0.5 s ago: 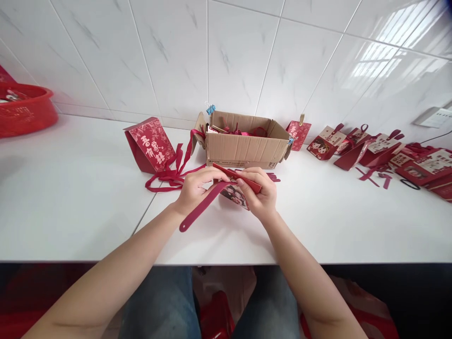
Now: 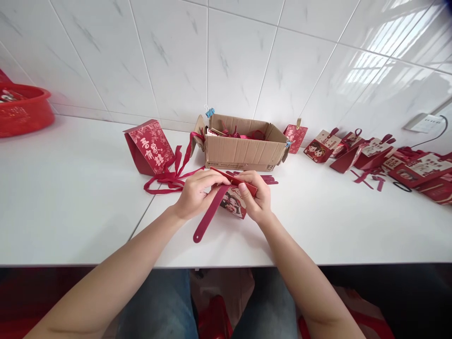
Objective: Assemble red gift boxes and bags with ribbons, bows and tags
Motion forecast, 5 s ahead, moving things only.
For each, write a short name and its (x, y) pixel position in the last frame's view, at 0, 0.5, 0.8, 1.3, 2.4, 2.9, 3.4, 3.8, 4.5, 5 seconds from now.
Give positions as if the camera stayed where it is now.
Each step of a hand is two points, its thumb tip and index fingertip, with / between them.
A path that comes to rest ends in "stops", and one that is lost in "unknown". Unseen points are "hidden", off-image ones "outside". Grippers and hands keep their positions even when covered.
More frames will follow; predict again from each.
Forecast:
red gift box with cartoon couple: (233, 196) (230, 193) (233, 189) (231, 189) (228, 185) (225, 185) (234, 193) stops
long maroon handle strap: (210, 212) (204, 203) (214, 213) (207, 208) (221, 174) (199, 198) (236, 152) (223, 177) (222, 183) (221, 183)
left hand: (228, 185)/(231, 186) (226, 183)/(223, 172) (230, 185)/(227, 186) (232, 188)/(225, 186) (216, 173)/(221, 165) (216, 173)/(206, 157) (213, 180)/(227, 172) (217, 180)/(227, 173) (226, 184)/(227, 180) (225, 184)/(227, 180)
right hand: (242, 185)/(234, 182) (236, 192)/(230, 185) (229, 191)/(231, 188) (229, 192)/(236, 192) (226, 197)/(231, 202) (226, 195)/(233, 200) (239, 182)/(245, 186) (229, 197)/(235, 199) stops

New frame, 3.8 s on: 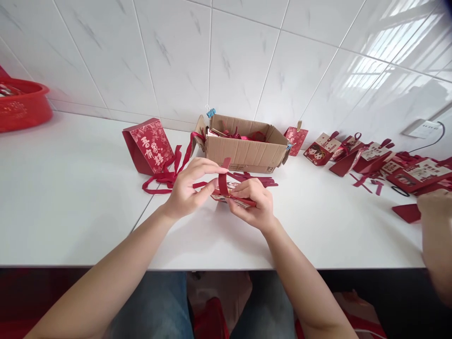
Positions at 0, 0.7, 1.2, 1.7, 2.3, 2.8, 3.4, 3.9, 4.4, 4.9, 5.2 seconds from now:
long maroon handle strap: (223, 179) (222, 185) (221, 185) (222, 187) (221, 189) (220, 193) (225, 188) (225, 188) (223, 190) (225, 190) (240, 178)
left hand: (218, 181)/(227, 174) (226, 186)/(228, 181) (226, 186)/(227, 182) (223, 191)/(230, 185) (221, 190)/(226, 189) (220, 190)/(224, 190) (223, 191)/(224, 185) (223, 191)/(220, 175) (222, 195)/(224, 174) (222, 189)/(224, 172) (226, 186)/(223, 168)
right hand: (229, 199)/(235, 201) (228, 200)/(232, 202) (228, 199)/(232, 201) (229, 198)/(234, 196) (229, 195)/(232, 189) (230, 193)/(227, 188) (229, 194)/(226, 192) (230, 193)/(227, 191) (230, 194)/(229, 187) (236, 192)/(227, 188) (241, 185)/(236, 183)

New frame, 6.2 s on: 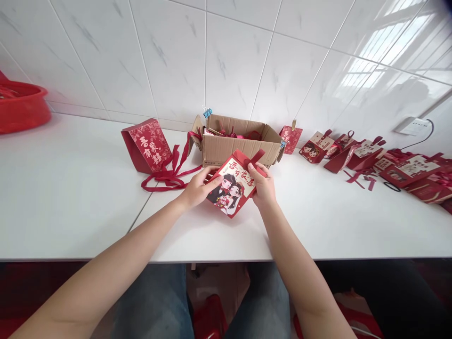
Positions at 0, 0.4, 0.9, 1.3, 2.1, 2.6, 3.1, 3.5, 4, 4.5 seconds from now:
red gift box with cartoon couple: (232, 185) (231, 182) (276, 156) (312, 170) (313, 169) (312, 170) (313, 163) stops
long maroon handle strap: (257, 157) (252, 153) (305, 132) (327, 162) (325, 156) (324, 155) (328, 148) stops
red floral gift box: (146, 146) (146, 146) (146, 146) (146, 146) (146, 146) (146, 145) (199, 157) (218, 139) (221, 145) (231, 155)
left hand: (223, 178)/(223, 171) (221, 175)/(220, 170) (213, 172)/(209, 162) (213, 174)/(207, 163) (201, 176)/(196, 164) (143, 140)/(128, 136) (191, 134)/(186, 133) (217, 91)/(197, 66) (221, 111)/(218, 100) (230, 115)/(223, 119)
right hand: (249, 164)/(254, 164) (248, 164)/(251, 161) (283, 161)/(294, 157) (300, 175)/(324, 178) (300, 175)/(324, 180) (302, 174)/(326, 181) (267, 141)/(269, 133) (246, 98)/(262, 70) (243, 114)/(247, 104) (248, 111)/(253, 112)

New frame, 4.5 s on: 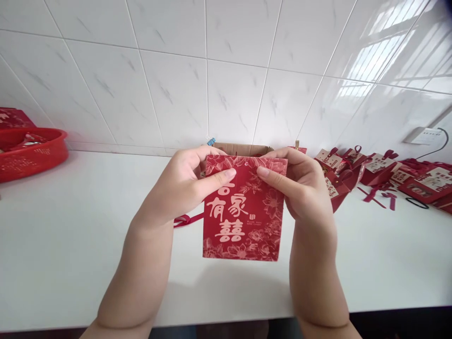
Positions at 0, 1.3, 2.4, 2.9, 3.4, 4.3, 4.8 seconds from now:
red floral gift box: (244, 208) (237, 209) (238, 204) (228, 203) stops
open cardboard box: (240, 151) (240, 151) (240, 151) (244, 165) (242, 172) (249, 170) (244, 160)
left hand: (240, 171)/(233, 171) (241, 185)/(236, 183) (206, 160)/(205, 159) (205, 164)/(191, 151) (201, 160)/(188, 149) (214, 178)/(215, 169) (212, 173)/(212, 173)
right hand: (260, 167)/(264, 164) (245, 180)/(249, 183) (242, 186)/(243, 190) (227, 184)/(230, 190) (271, 173)/(269, 176) (273, 195)/(273, 189) (258, 176)/(252, 171)

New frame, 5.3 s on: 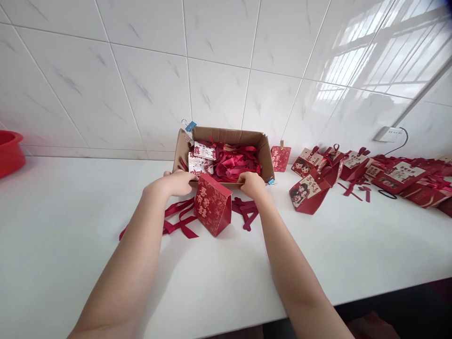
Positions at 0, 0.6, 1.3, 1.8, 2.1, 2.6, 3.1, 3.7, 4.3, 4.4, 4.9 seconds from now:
red floral gift box: (213, 204) (214, 209) (218, 219) (218, 216) (218, 216) (218, 216) (218, 216) (218, 216) (218, 216) (218, 216) (222, 214)
open cardboard box: (224, 160) (225, 161) (225, 164) (225, 164) (225, 164) (223, 161) (223, 162) (224, 162) (231, 165) stops
short tan strap: hidden hidden hidden hidden hidden hidden hidden hidden (176, 193) (179, 200) (187, 212)
short dark red strap: hidden hidden hidden hidden hidden hidden hidden (250, 135) (167, 180) (170, 190) (186, 199)
left hand: (198, 192)/(200, 183) (205, 195)/(206, 190) (208, 209)/(199, 204) (192, 175)/(183, 175) (198, 179)/(189, 176) (236, 151)/(238, 150) (235, 154)/(239, 150) (239, 141)/(237, 138) (183, 187)/(182, 188) (185, 193)/(184, 194) (196, 204)/(196, 203)
right hand: (244, 187)/(239, 186) (234, 192)/(238, 190) (238, 197)/(238, 194) (236, 199)/(238, 194) (234, 202)/(237, 195) (236, 198)/(236, 191) (236, 199)/(237, 190) (238, 196)/(237, 190) (239, 172)/(240, 160) (242, 167)/(242, 156) (224, 227)/(228, 201)

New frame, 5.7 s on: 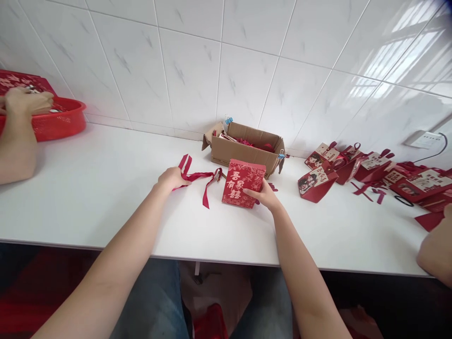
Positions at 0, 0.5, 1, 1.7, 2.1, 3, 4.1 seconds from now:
red floral gift box: (243, 184) (241, 183) (240, 182) (260, 170) (256, 170) (246, 176) (244, 177)
bunch of red ribbon: (189, 176) (142, 105) (246, 138) (235, 142) stops
short tan strap: (217, 176) (217, 176) (217, 176) (217, 176) (217, 176) (209, 184) (200, 161)
left hand: (193, 186)/(184, 180) (158, 107)/(156, 97) (244, 135)/(241, 126) (212, 184)/(213, 181) (213, 180)/(212, 180) (208, 178)/(211, 180) (199, 162)/(200, 161)
right hand: (245, 191)/(249, 176) (243, 190)/(246, 174) (243, 190)/(245, 173) (259, 174)/(268, 170) (255, 175)/(266, 169) (245, 182)/(255, 174) (243, 184)/(252, 175)

